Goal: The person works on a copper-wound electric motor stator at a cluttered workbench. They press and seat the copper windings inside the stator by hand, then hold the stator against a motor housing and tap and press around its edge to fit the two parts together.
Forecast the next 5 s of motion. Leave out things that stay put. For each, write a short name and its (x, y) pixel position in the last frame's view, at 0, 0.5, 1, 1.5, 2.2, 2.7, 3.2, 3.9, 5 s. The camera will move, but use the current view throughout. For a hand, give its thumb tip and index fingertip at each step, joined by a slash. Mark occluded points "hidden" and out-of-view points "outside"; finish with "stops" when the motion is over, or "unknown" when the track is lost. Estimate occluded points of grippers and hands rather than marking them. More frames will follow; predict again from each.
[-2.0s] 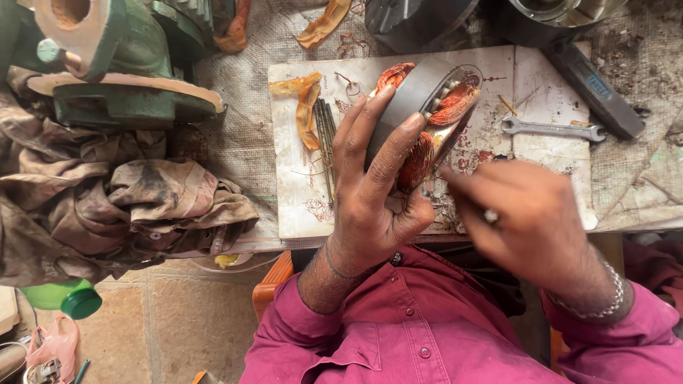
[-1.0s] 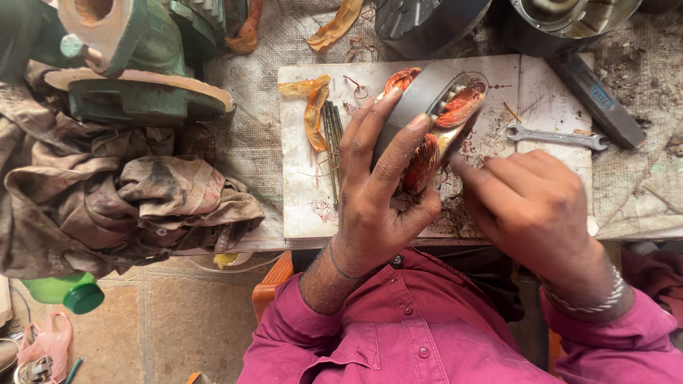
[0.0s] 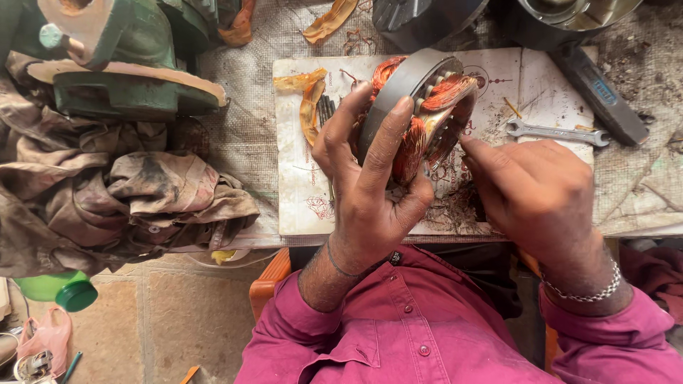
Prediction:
thin metal scraping tool: hidden hidden (461, 132) (469, 144) (476, 130) (481, 120) hidden hidden (464, 142)
left hand: (421, 172)/(406, 113) (427, 163)/(399, 107) (416, 152)/(379, 96) (415, 149)/(383, 93) (424, 154)/(393, 96) (426, 155)/(400, 97) (424, 159)/(402, 91) (423, 160)/(403, 92) (425, 164)/(407, 95)
right hand: (479, 159)/(472, 135) (472, 166)/(475, 152) (473, 148)/(475, 133) (467, 151)/(470, 143) (499, 142)/(498, 129) (481, 139)/(485, 129) (494, 155)/(467, 115) (489, 152)/(464, 114) (486, 149)/(478, 132)

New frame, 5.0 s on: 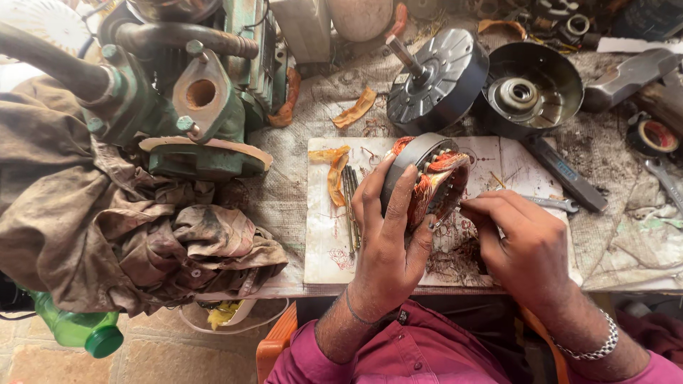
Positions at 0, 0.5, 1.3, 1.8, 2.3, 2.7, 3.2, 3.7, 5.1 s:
thin metal scraping tool: (459, 208) (455, 202) hidden hidden (444, 222) (442, 229) (440, 238) (439, 228) hidden
left hand: (427, 226)/(411, 169) (423, 228)/(402, 177) (426, 231)/(405, 179) (423, 231)/(404, 177) (419, 226)/(397, 173) (422, 229)/(400, 177) (426, 231)/(405, 184) (426, 227)/(401, 181) (414, 216)/(381, 172)
right hand: (478, 215)/(470, 200) (466, 216)/(473, 210) (468, 214)/(483, 221) (474, 228)/(479, 230) (456, 234)/(466, 228) (461, 229)/(477, 239) (448, 249)/(460, 254) (447, 243)/(459, 252) (444, 245)/(450, 250)

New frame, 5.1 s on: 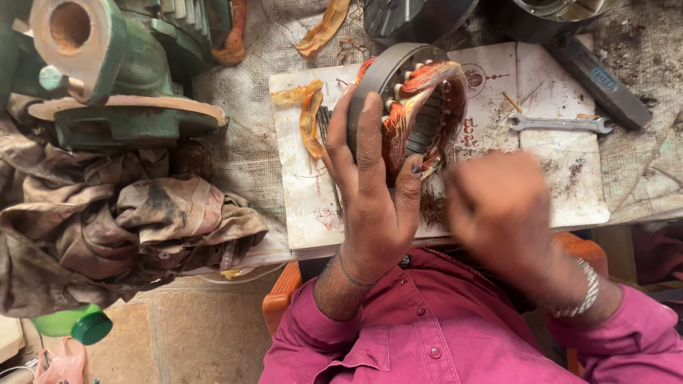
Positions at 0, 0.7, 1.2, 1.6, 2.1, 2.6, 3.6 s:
left hand: (410, 156)/(366, 107) (408, 156)/(364, 105) (411, 159)/(372, 107) (406, 161)/(376, 108) (411, 165)/(383, 108) stops

